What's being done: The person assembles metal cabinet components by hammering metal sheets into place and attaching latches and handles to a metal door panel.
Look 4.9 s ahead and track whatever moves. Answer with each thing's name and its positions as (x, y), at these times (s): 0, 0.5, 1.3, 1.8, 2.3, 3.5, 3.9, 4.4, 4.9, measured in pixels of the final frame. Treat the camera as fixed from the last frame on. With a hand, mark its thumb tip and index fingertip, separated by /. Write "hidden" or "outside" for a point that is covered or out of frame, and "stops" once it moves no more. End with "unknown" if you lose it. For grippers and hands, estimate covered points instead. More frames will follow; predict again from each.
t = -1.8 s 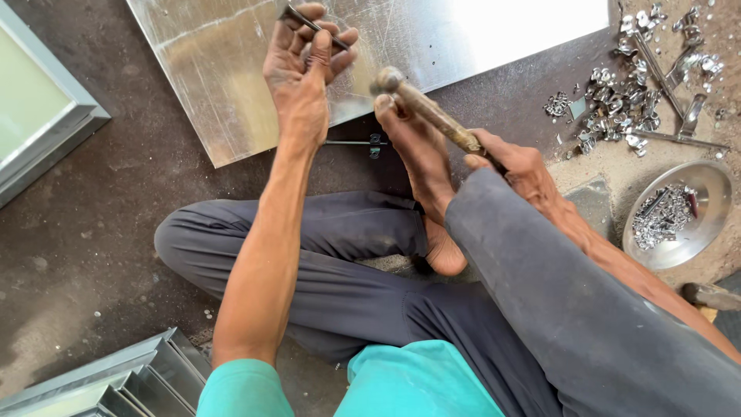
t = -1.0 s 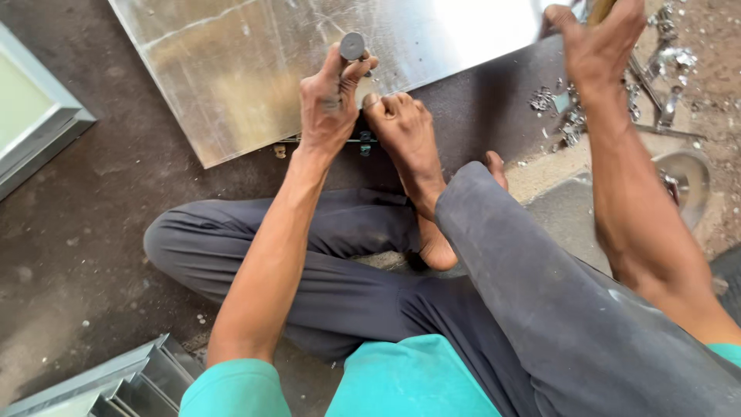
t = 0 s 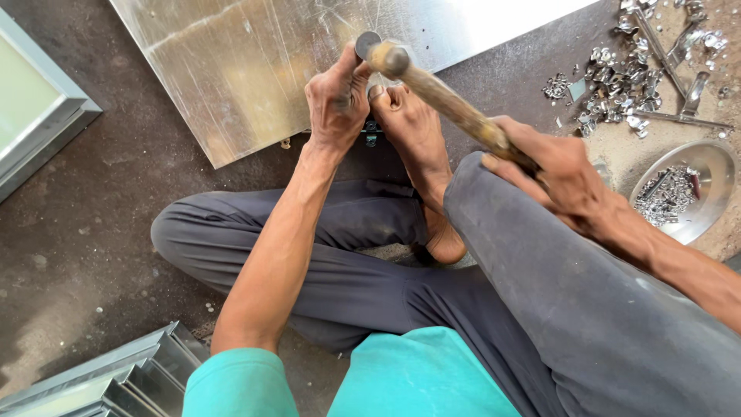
wooden-handled ball-peen hammer: (457, 110) (486, 95) (482, 80) (472, 101) (476, 94) (588, 60) (663, 84) (617, 28) (545, 56)
dark steel punch: (367, 50) (366, 54) (397, 40) (386, 40) (406, 59) (427, 12) (419, 7) (164, 29) (132, 66)
shiny sheet-metal door panel: (313, 41) (313, 41) (313, 41) (313, 41) (313, 41) (313, 41) (313, 41) (313, 41) (322, 4)
left hand: (374, 61)/(366, 39) (377, 61)/(373, 46) (393, 52)/(391, 36) (395, 52)/(395, 41) (404, 63)/(407, 48) (427, 30)/(426, 15) (425, 24)/(425, 9) (201, 46)/(158, 29) (130, 63)/(99, 56)
right hand: (489, 161)/(487, 133) (497, 162)/(499, 141) (506, 151)/(512, 135) (516, 157)/(519, 136) (516, 162)/(521, 136) (564, 132)/(569, 127) (592, 133)/(602, 112) (593, 52)/(602, 60) outside

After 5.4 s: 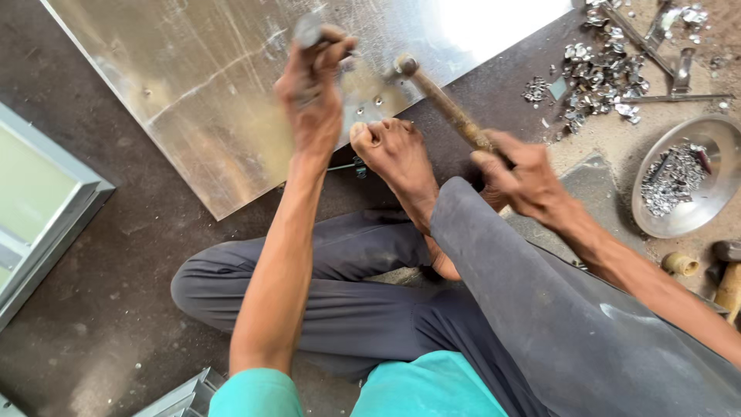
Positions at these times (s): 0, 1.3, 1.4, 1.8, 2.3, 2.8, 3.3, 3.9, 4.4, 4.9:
wooden-handled ball-peen hammer: (446, 107) (506, 97) (511, 98) (616, 119) (502, 100) outside (369, 86) (517, 30) (440, 102) (449, 40)
dark steel punch: (308, 44) (386, 54) (399, 58) (407, 59) (398, 49) (137, 161) (176, 82) (298, 34) (308, 30) (316, 7)
shiny sheet-metal door panel: (278, 64) (278, 64) (278, 64) (278, 64) (278, 64) (297, 51) (299, 78) stops
left hand: (334, 47)/(339, 35) (393, 64)/(393, 58) (397, 70)/(392, 63) (398, 74)/(403, 58) (400, 61)/(406, 48) (146, 158)/(145, 152) (228, 72)/(222, 58) (318, 45)/(307, 28) (322, 43)/(313, 28) (333, 23)/(330, 5)
right hand: (485, 151)/(485, 129) (517, 166)/(518, 157) (524, 168)/(527, 157) (566, 165)/(565, 158) (516, 167)/(521, 166) (546, 32)/(574, 21) (418, 124)/(417, 101) (512, 104)/(504, 81) (445, 116)/(449, 94) (483, 105)/(487, 96)

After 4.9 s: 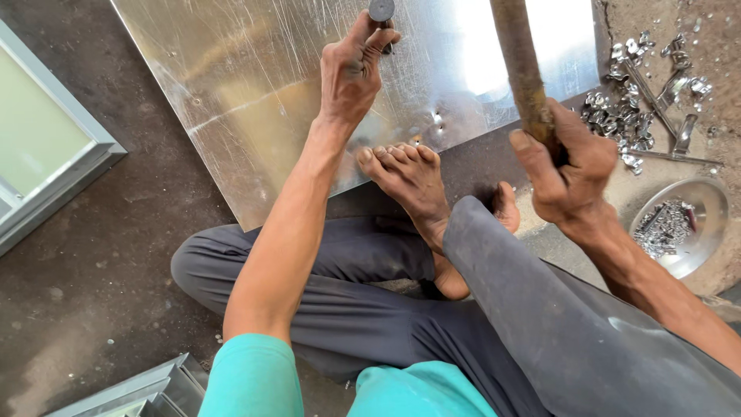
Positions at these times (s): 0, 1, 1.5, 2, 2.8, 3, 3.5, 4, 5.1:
wooden-handled ball-peen hammer: (521, 64) (544, 208) (502, 190) stops
dark steel punch: (381, 16) (347, 184) (459, 100) stops
shiny sheet-metal door panel: (353, 70) (353, 70) (346, 87) (284, 92) stops
latch rod with hasp: (360, 172) (360, 172) (360, 172) (360, 172) (321, 196) (324, 185) (275, 193) (246, 201) (246, 201)
small metal latch bracket: hidden hidden hidden hidden hidden (273, 162) (222, 179) (161, 223) (390, 167)
small metal latch bracket: (381, 180) (381, 180) (381, 180) (381, 180) (372, 213) (380, 210) (378, 221) stops
left hand: (387, 35)/(387, 18) (357, 186)/(357, 182) (347, 180)/(330, 151) (324, 190)/(296, 138) (291, 189)/(296, 175) (292, 166)/(284, 143) (227, 192)/(230, 184) (175, 234)/(165, 205) (385, 183)/(386, 168)
right hand: (524, 130)/(525, 123) (562, 242)/(568, 220) (522, 124)/(515, 83) (561, 118)/(569, 96) (550, 115)/(552, 111) (570, 110)/(570, 109) (509, 117)/(511, 111) (472, 130)/(473, 122) (401, 159)/(404, 129)

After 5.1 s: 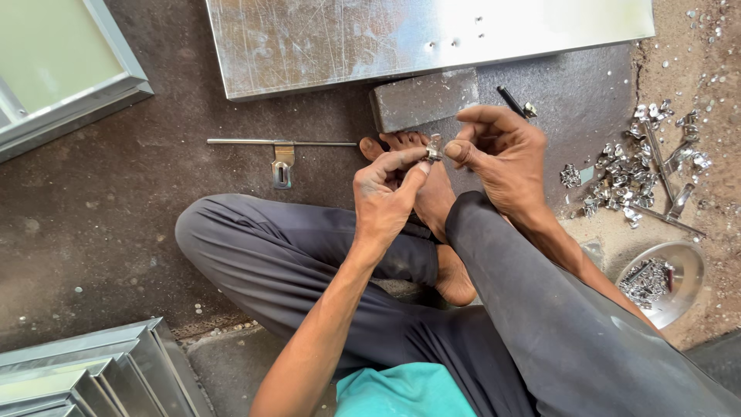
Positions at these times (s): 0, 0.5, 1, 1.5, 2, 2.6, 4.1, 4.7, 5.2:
shiny sheet-metal door panel: (423, 29) (423, 29) (423, 29) (423, 29) (423, 29) (423, 29) outside outside outside
rectangular steel block: (425, 98) (425, 98) (425, 98) (425, 98) (425, 98) (425, 98) (425, 98) (426, 77) (426, 65)
small metal latch bracket: (432, 152) (434, 153) (431, 155) (430, 156) (450, 78) (462, 54) hidden hidden hidden
left hand: (424, 166)/(426, 152) (425, 168)/(426, 155) (420, 170)/(423, 156) (420, 169)/(424, 155) (435, 93)/(438, 77) (450, 47)/(442, 38) (387, 59)/(381, 54) (431, 32)/(430, 47) outside
right hand: (450, 144)/(459, 117) (449, 154)/(459, 123) (447, 154)/(454, 129) (442, 153)/(454, 124) (457, 80)/(462, 68) (478, 48)/(483, 42) outside/(498, 7) (500, 55)/(454, 49) (414, 31)/(446, 6)

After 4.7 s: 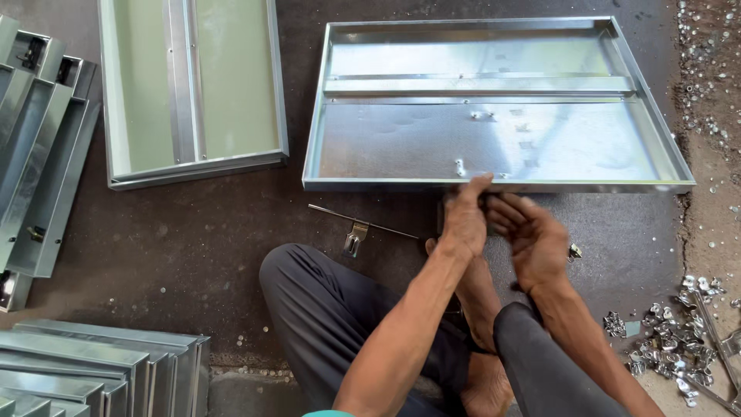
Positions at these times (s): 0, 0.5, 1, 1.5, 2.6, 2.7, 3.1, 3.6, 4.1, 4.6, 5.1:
wooden-handled ball-peen hammer: (548, 300) (548, 300) (548, 300) (548, 300) (562, 306) (575, 310) (539, 239) (552, 224) (645, 262) (612, 150) (557, 221)
shiny sheet-metal door panel: (484, 98) (475, 94) (463, 127) (467, 141) (460, 153) (462, 158) (467, 163) (472, 161) (476, 160) (486, 128) (512, 140)
rectangular steel block: (484, 209) (484, 199) hidden hidden hidden hidden hidden hidden hidden (502, 203) (502, 203)
left hand: (488, 178)/(487, 188) (469, 140)/(474, 146) (470, 214)/(472, 213) (472, 206)/(474, 204) (470, 214)/(463, 207) (469, 216)/(458, 203) (475, 214)/(461, 194) (478, 212)/(470, 198) (480, 220)/(460, 196) (488, 184)/(483, 187) (492, 197)/(472, 174)
right hand: (539, 201)/(505, 191) (477, 175)/(505, 162) (548, 220)/(561, 221) (556, 210)/(571, 211) (576, 354)/(588, 340) (591, 353)/(604, 342) (553, 292)/(547, 292) (554, 274)/(554, 293) (451, 272)/(445, 259) (561, 186)/(586, 179) (564, 271)/(564, 288)

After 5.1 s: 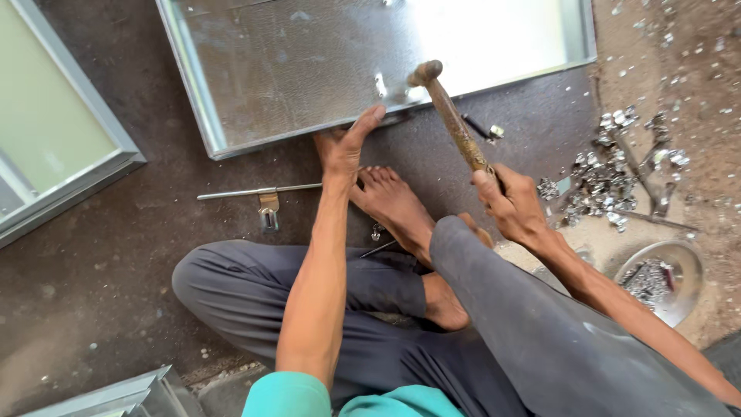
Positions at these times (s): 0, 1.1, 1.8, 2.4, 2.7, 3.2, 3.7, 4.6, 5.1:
wooden-handled ball-peen hammer: (455, 125) (647, 230) (501, 203) stops
shiny sheet-metal door panel: (376, 41) (382, 52) (354, 34) (354, 34) (354, 34) (354, 34) (354, 34) outside hidden
small metal latch bracket: (496, 132) (496, 132) (502, 131) (506, 143) (500, 144) (469, 168) (456, 185) (444, 43) hidden
left hand: (382, 115)/(353, 90) (378, 120)/(343, 95) (497, 152)/(505, 129) (504, 151)/(509, 138) (497, 161)/(501, 141) (466, 177)/(463, 146) (450, 191)/(447, 153) (335, 15)/(343, 17) unknown
right hand: (475, 175)/(479, 189) (364, 202)/(350, 184) (550, 180)/(567, 164) (575, 159)/(577, 158) (512, 160)/(510, 154) (511, 168)/(507, 158) (467, 190)/(464, 178) (463, 76)/(465, 52) outside

